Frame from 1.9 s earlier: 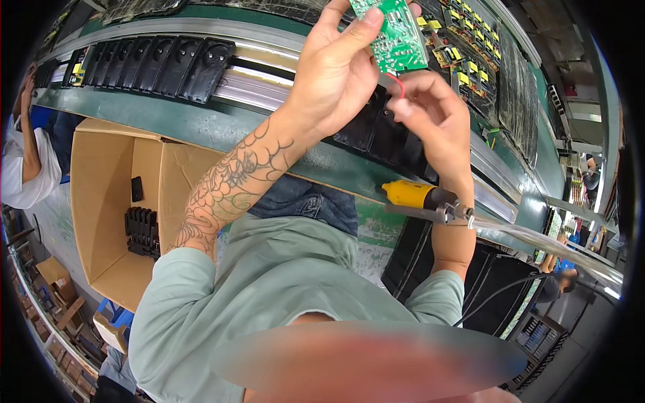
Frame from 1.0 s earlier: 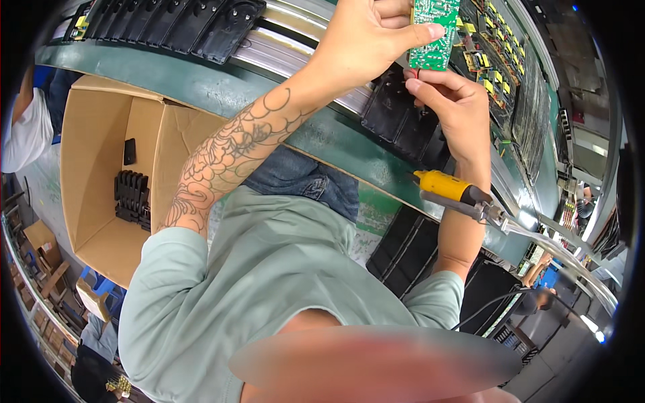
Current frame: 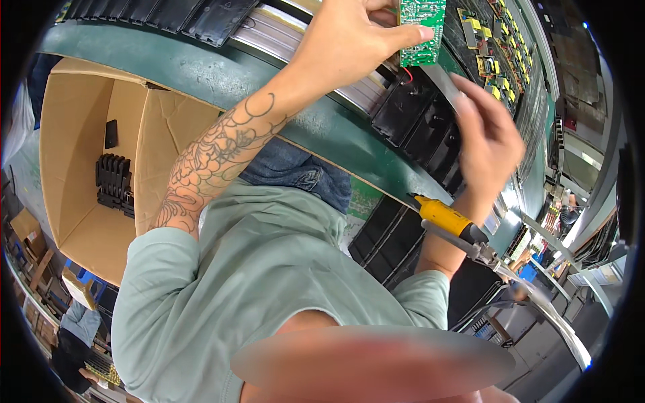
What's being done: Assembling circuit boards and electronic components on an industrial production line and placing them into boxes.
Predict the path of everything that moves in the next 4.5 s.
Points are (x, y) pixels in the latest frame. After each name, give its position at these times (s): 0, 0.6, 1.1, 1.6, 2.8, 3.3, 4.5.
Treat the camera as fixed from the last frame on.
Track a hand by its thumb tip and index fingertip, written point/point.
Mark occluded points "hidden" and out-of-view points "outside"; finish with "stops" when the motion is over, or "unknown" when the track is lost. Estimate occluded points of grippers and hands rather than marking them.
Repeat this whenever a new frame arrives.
green circuit board with yellow transformer: (421, 30) (426, 39) (427, 39) hidden (440, 46) (457, 54) (440, 52)
yellow pneumatic hand tool: (448, 221) (460, 164) (472, 127) (469, 121) (418, 232) (418, 232) (459, 190)
right hand: (448, 104)/(457, 89) (465, 172)/(503, 163) (501, 111)/(511, 113) (498, 105)/(505, 108) (441, 102)/(443, 93) (430, 93)/(432, 88) (441, 197)/(462, 160)

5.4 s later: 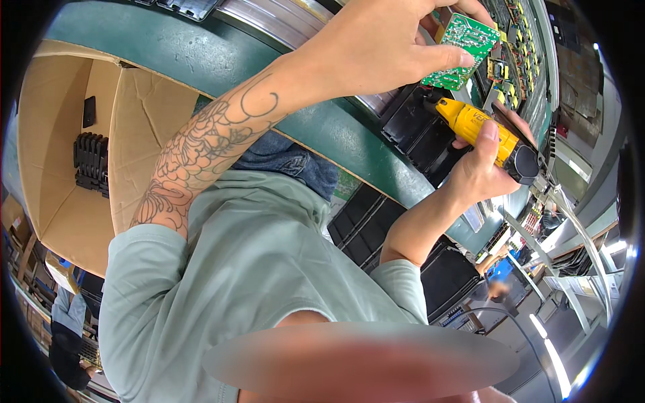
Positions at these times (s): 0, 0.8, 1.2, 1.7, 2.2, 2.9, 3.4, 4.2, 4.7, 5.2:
green circuit board with yellow transformer: (461, 52) (452, 142) (418, 143) (414, 118) (388, 86) (334, 36) stops
green circuit board with yellow transformer: (505, 99) (505, 99) (505, 99) (505, 99) (505, 99) (498, 90) (523, 109) (520, 119) (519, 138) (497, 91)
yellow pneumatic hand tool: (483, 133) (446, 221) stops
black plastic adapter shell: (408, 116) (404, 115) (402, 115) (410, 118) (389, 89) (334, 39) stops
left hand: (459, 58)/(480, 29) (426, 155)/(473, 162) (373, 113)/(470, 74) (376, 129)/(475, 70) (338, 111)/(450, 50) (444, 144)/(483, 118) (494, 124)/(501, 99) (512, 92)/(512, 100) (526, 127)/(531, 84) (500, 90)/(499, 52)
right hand: (494, 119)/(508, 111) (484, 243)/(484, 149) (392, 170)/(432, 136) (392, 142)/(430, 117) (451, 152)/(483, 128) (491, 98)/(500, 99) (538, 121)/(531, 98) (500, 149)/(527, 154) (466, 159)/(475, 142) (451, 112)/(454, 110)

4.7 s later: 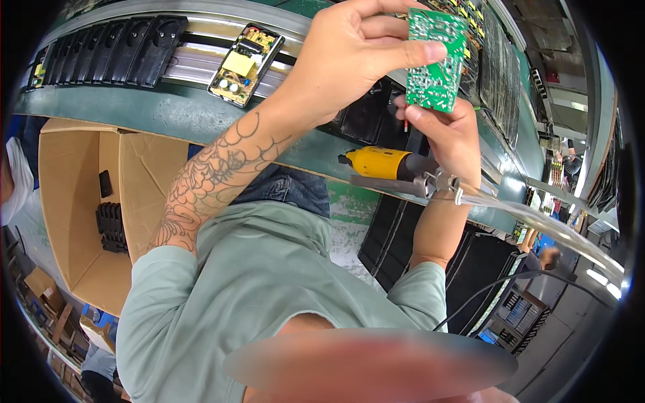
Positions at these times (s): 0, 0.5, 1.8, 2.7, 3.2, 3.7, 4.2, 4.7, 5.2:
green circuit board with yellow transformer: (435, 60) (402, 38) (390, 51) (381, 56) (382, 52) (379, 50) (372, 50) (377, 50) (365, 37)
left hand: (430, 44)/(420, 9) (400, 35)/(387, 5) (384, 56)/(371, 21) (375, 60)/(362, 26) (374, 55)/(359, 23) (369, 53)/(353, 21) (372, 53)/(356, 23) (370, 51)/(356, 21) (355, 44)/(344, 21)
right hand: (409, 116)/(409, 95) (383, 83)/(387, 81) (380, 84)/(389, 85) stops

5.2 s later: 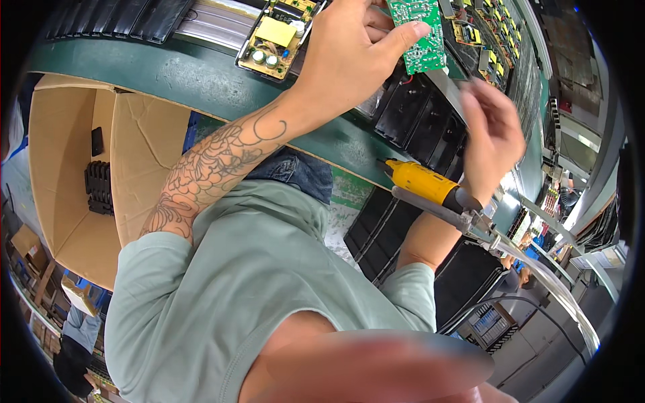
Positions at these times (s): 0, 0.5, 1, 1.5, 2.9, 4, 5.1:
green circuit board with yellow transformer: (418, 33) (424, 39) (424, 39) (424, 40) (447, 53) hidden (439, 57)
yellow pneumatic hand tool: (428, 185) (451, 168) (466, 111) (466, 114) (424, 222) (424, 222) (474, 127)
left hand: (404, 37)/(397, 8) (411, 37)/(403, 9) (419, 38)/(410, 8) (419, 39)/(412, 11) (446, 51)/(450, 21) unknown
right hand: (465, 98)/(474, 83) (438, 166)/(487, 143) (472, 88)/(488, 84) (466, 89)/(486, 90) (429, 96)/(432, 92) (452, 155)/(458, 138) (472, 113)/(491, 99)

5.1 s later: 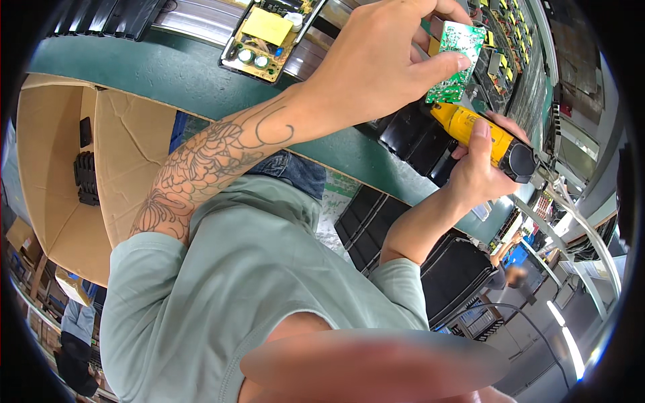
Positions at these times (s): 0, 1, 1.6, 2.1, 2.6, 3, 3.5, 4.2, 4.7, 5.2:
green circuit board with yellow transformer: (455, 62) (456, 64) (411, 155) (422, 131) (411, 131) (298, 20) (302, 40) stops
green circuit board with yellow transformer: (484, 37) (484, 37) (484, 37) (484, 37) (484, 37) (484, 37) (501, 50) (493, 99) (509, 92) (494, 100)
yellow pneumatic hand tool: (480, 136) (491, 165) (422, 227) stops
black plastic adapter shell: (405, 128) (405, 128) (405, 126) (414, 126) (414, 133) (300, 23) (304, 43) stops
left hand: (451, 61)/(456, 28) (454, 64)/(462, 31) (377, 124)/(468, 98) (370, 135)/(464, 74) (393, 116)/(463, 96) (307, 104)/(412, 71) (447, 118)/(477, 94) (486, 86)/(483, 59) (511, 86)/(502, 46) (511, 102)/(491, 56)
right hand: (480, 123)/(501, 110) (498, 156)/(529, 141) (389, 184)/(426, 130) (395, 157)/(426, 122) (397, 161)/(420, 121) (494, 60)/(498, 38) (492, 69)/(504, 50) (474, 127)/(486, 118) (486, 137)/(499, 127) (454, 128)/(477, 124)

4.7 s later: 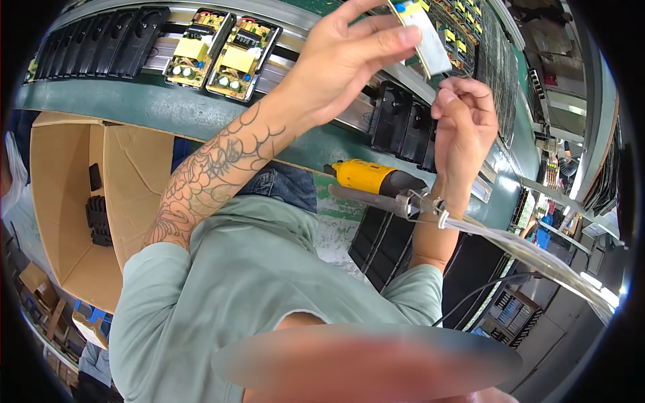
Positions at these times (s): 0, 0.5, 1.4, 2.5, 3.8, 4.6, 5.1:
green circuit board with yellow transformer: (421, 38) (414, 53) (414, 57) (385, 53) (382, 50) (404, 61) (415, 66)
yellow pneumatic hand tool: (373, 178) (373, 178) (373, 178) (437, 158) (444, 113) (332, 259) (332, 259)
left hand: (417, 31)/(408, 7) (429, 47)/(408, 22) (419, 55)/(401, 24) (394, 61)/(391, 32) (398, 62)/(395, 34) (411, 64)/(415, 36) unknown
right hand: (436, 97)/(446, 84) (404, 101)/(421, 88) (401, 102)/(404, 100) (413, 165)/(453, 128) (430, 104)/(464, 93) (409, 111)/(414, 104) (411, 110)/(415, 105)

